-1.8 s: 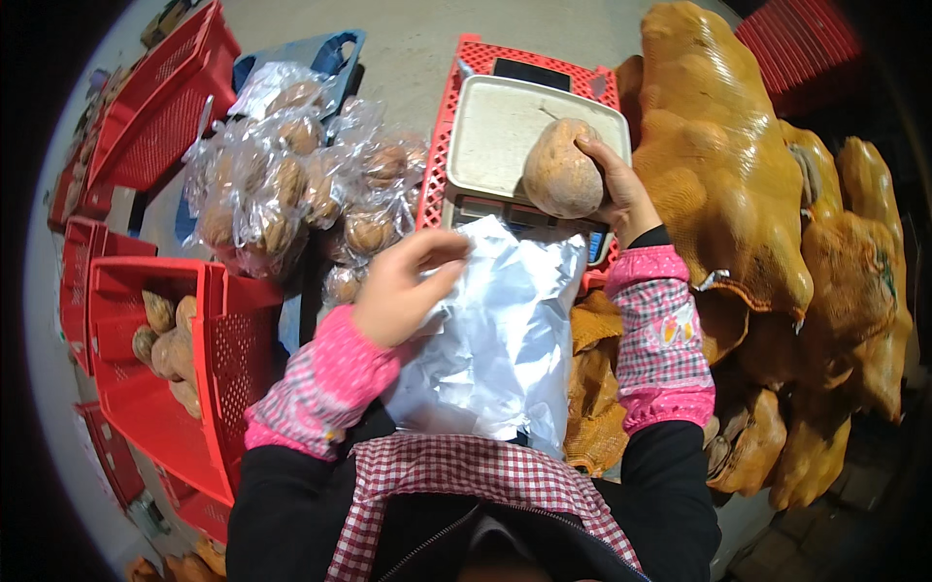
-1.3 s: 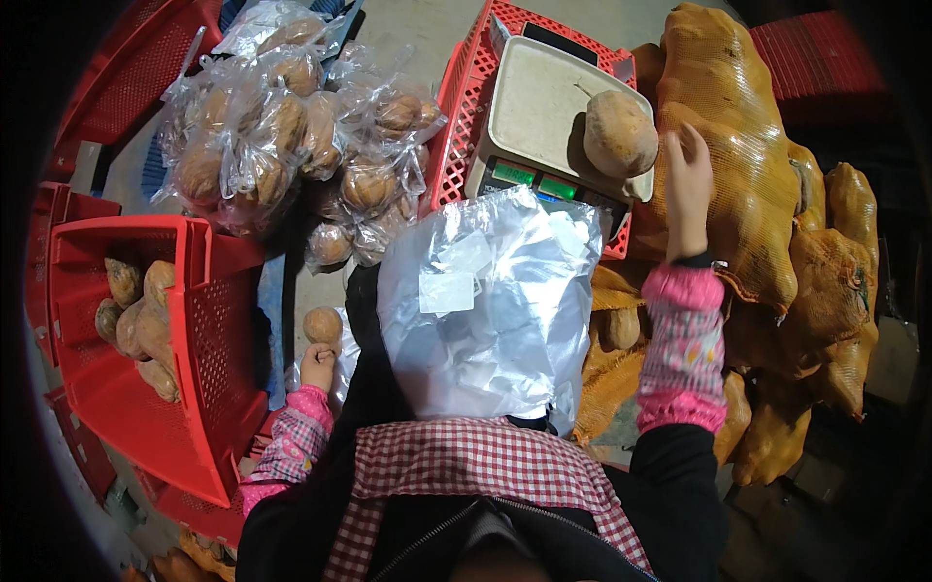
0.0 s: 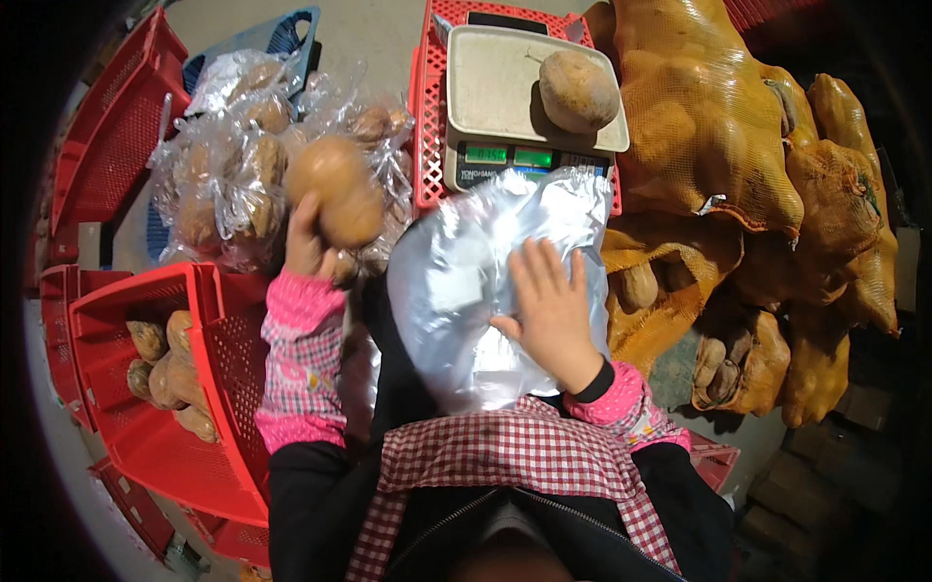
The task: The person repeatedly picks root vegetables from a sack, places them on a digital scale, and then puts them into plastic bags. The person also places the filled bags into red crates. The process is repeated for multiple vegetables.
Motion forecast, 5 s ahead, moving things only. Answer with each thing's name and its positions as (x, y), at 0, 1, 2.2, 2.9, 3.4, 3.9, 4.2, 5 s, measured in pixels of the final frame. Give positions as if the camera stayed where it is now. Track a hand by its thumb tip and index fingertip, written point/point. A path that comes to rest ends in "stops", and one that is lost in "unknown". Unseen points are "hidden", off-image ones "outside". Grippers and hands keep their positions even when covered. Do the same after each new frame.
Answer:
small pear-shaped brown squash: (335, 189) (504, 80) stops
clear plastic bag with label: (502, 291) (500, 319) (423, 308) (295, 314) (448, 314) (460, 328) (444, 299) (496, 300)
left hand: (316, 197)/(328, 174) (484, 382)/(484, 343) (316, 286)/(315, 300) (172, 322)/(199, 271) (319, 279)/(323, 283) (377, 321)/(342, 276) (369, 300)/(364, 282) (518, 282)/(511, 245)
right hand: (503, 314)/(514, 268) (512, 363)/(517, 356) (502, 331)/(542, 267) (500, 393)/(477, 324) (558, 380)/(493, 311) (488, 380)/(463, 293) (515, 346)/(478, 322) (570, 329)/(565, 274)

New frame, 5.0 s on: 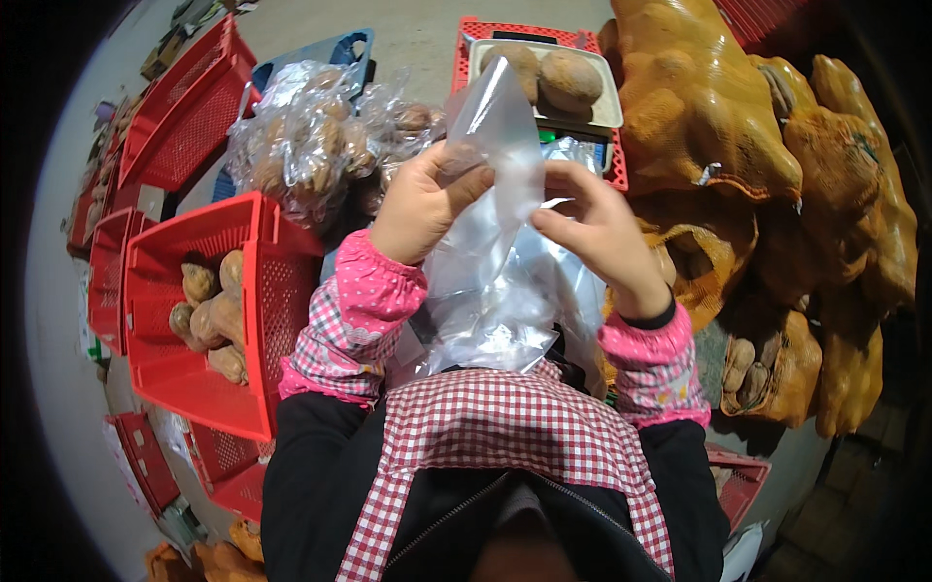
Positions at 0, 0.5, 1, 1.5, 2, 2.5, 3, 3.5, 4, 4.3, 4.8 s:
round tan squash: (569, 80) (569, 80) (569, 80) (569, 80) (569, 80) (569, 80) (569, 94) (569, 67) (568, 48) (559, 65) (555, 92)
small pear-shaped brown squash: (508, 71) (508, 71) (508, 71) (508, 71) (508, 71) (508, 71) (505, 97) (512, 64) (522, 50) (521, 66) (500, 66)
clear plastic bag with label: (488, 218) (546, 221) (593, 263) (509, 203) (508, 166) (525, 93) (534, 90) (538, 62) (557, 31) (552, 48) (534, 78)
left hand: (486, 173)/(486, 156) (556, 201)/(544, 173) (591, 286)/(584, 233) (401, 148)/(407, 146) (390, 134)/(390, 119) (396, 111)/(415, 94) (473, 53)/(481, 79) (482, 13)/(497, 30) outside (558, 7)/(572, 24) (497, 98)/(495, 99)
right hand: (537, 220)/(534, 184) (564, 235)/(542, 199) (602, 261)/(599, 258) (628, 235)/(644, 247) (621, 181)/(617, 158) (645, 141)/(623, 120) (591, 63)/(574, 71) (610, 0)/(590, 4) outside (601, 10)/(582, 23) (593, 24)/(594, 29)

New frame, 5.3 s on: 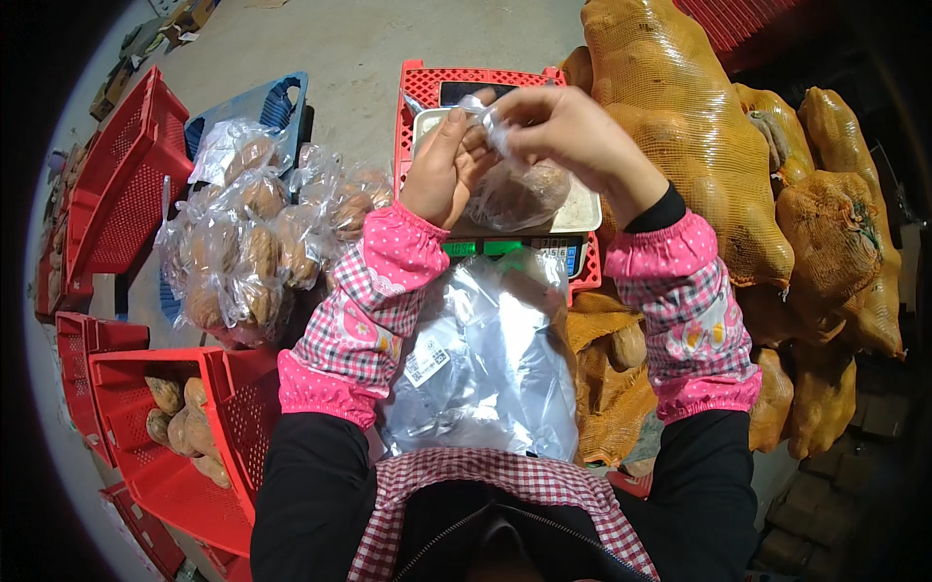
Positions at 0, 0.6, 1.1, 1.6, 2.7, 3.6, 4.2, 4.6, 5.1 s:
round tan squash: (527, 192) (527, 192) (377, 115) (186, 233) hidden hidden hidden hidden hidden
small pear-shaped brown squash: hidden hidden (360, 133) (177, 232) hidden hidden hidden hidden hidden
clear plastic bag with label: (513, 178) (504, 170) (374, 115) (182, 231) hidden (177, 256) stops
long greenish-tan squash: (628, 346) (628, 346) (628, 346) hidden (621, 372) (497, 175) (499, 173) (499, 173) (489, 159)
left hand: (456, 112)/(485, 101) (477, 195)/(472, 162) (309, 98)/(307, 99) (165, 240)/(166, 241) (411, 297)/(422, 286) (460, 202)/(427, 158) (365, 188)/(346, 174) (485, 308)/(484, 306) (489, 266)/(490, 256)
right hand: (510, 137)/(495, 119) (557, 85)/(557, 76) (449, 137)/(433, 107) (622, 352)/(620, 350) (634, 376)/(625, 351) (551, 194)/(546, 175) (596, 179)/(595, 167) (602, 176)/(607, 149) (504, 198)/(521, 138)

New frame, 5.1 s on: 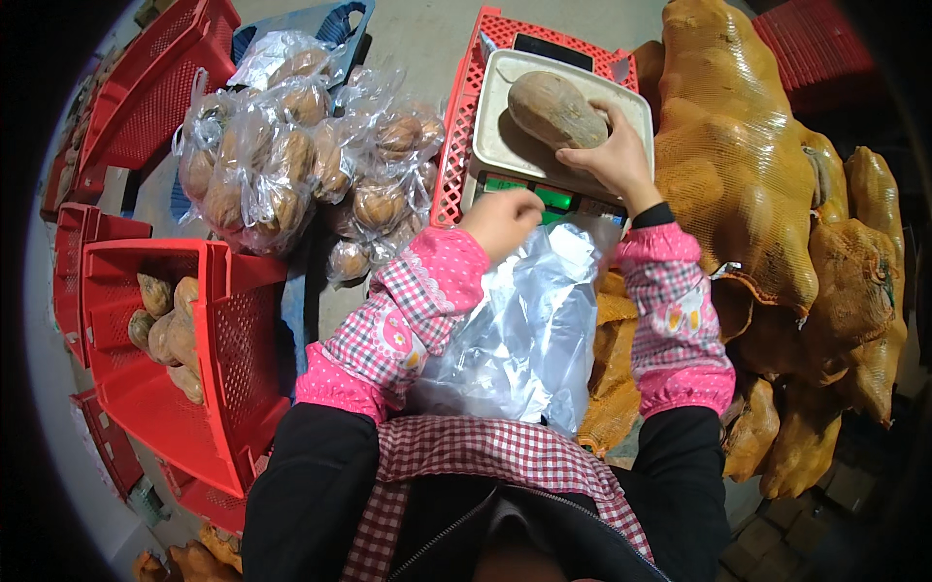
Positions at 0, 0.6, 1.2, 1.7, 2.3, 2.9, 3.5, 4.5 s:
long greenish-tan squash: (558, 113) (389, 275) (231, 477) hidden hidden hidden hidden hidden
large orange-tan squash with stem: hidden hidden hidden hidden (571, 321) (594, 353) (579, 291) (451, 233)
left hand: (535, 217)/(536, 209) (349, 350)/(395, 259) (215, 485)/(223, 472) (166, 409)/(165, 410) (322, 320)/(333, 312) (412, 309)/(420, 302) (520, 307)/(552, 241) (404, 317)/(374, 158)
right hand: (566, 153)/(593, 102) (449, 259)/(421, 270) (658, 243)/(648, 222) (648, 364)/(645, 369) (560, 316)/(559, 322) (602, 374)/(582, 347) (594, 378)/(671, 285) (579, 262)/(511, 211)

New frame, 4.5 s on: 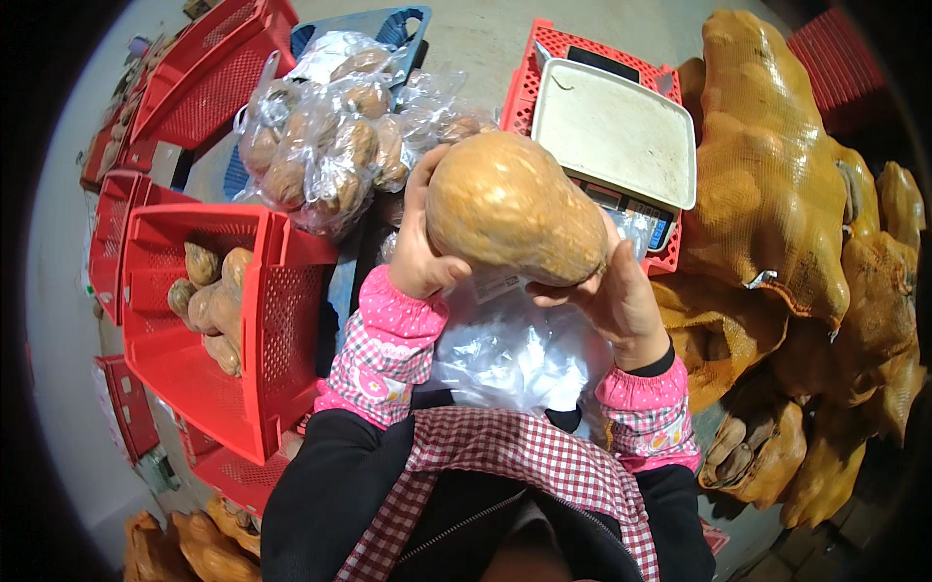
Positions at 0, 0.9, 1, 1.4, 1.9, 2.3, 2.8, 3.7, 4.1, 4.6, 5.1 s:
large orange-tan squash with stem: (514, 210) (464, 253) (496, 239) (589, 186) (605, 137) (614, 133) (623, 146) (618, 119) (622, 108) (636, 114) (636, 114)
clear plastic bag with label: hidden hidden hidden hidden hidden hidden (545, 296) (544, 303) (544, 287) (432, 248) (562, 319)
left hand: (468, 277)/(446, 140) (398, 280)/(437, 216) (424, 241)/(468, 211) (512, 145)/(560, 168) (580, 121)/(557, 109) (601, 131)/(563, 101) (545, 184)/(534, 153) (531, 279)/(529, 273) (527, 270)/(531, 265) (361, 180)/(363, 180) (552, 170)/(558, 175)
right hand: (629, 241)/(566, 201) (519, 312)/(554, 206) (551, 276)/(579, 198) (664, 189)/(650, 172) (647, 157)/(641, 151) (639, 154)/(664, 146) (542, 323)/(556, 280) (602, 118)/(623, 75) (626, 77)/(641, 68) (501, 366)/(515, 302) (606, 328)/(586, 298)

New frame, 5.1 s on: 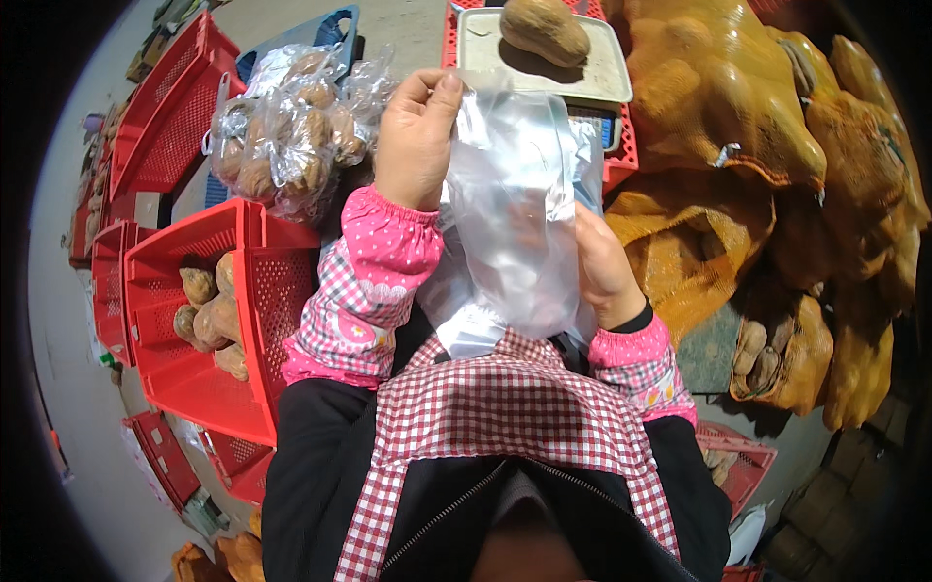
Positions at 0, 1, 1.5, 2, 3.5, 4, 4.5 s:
clear plastic bag with label: (513, 211) (528, 242) (541, 262) (466, 169) (541, 36) outside (571, 16)
left hand: (452, 75)/(462, 80) (569, 164)/(582, 142) (573, 241)/(538, 232) (303, 156)/(304, 166) outside/(526, 18) outside outside
right hand: (562, 213)/(537, 193) (587, 196)/(579, 202) (542, 252)/(568, 245) (646, 180)/(657, 174) (598, 40)/(580, 35) outside outside

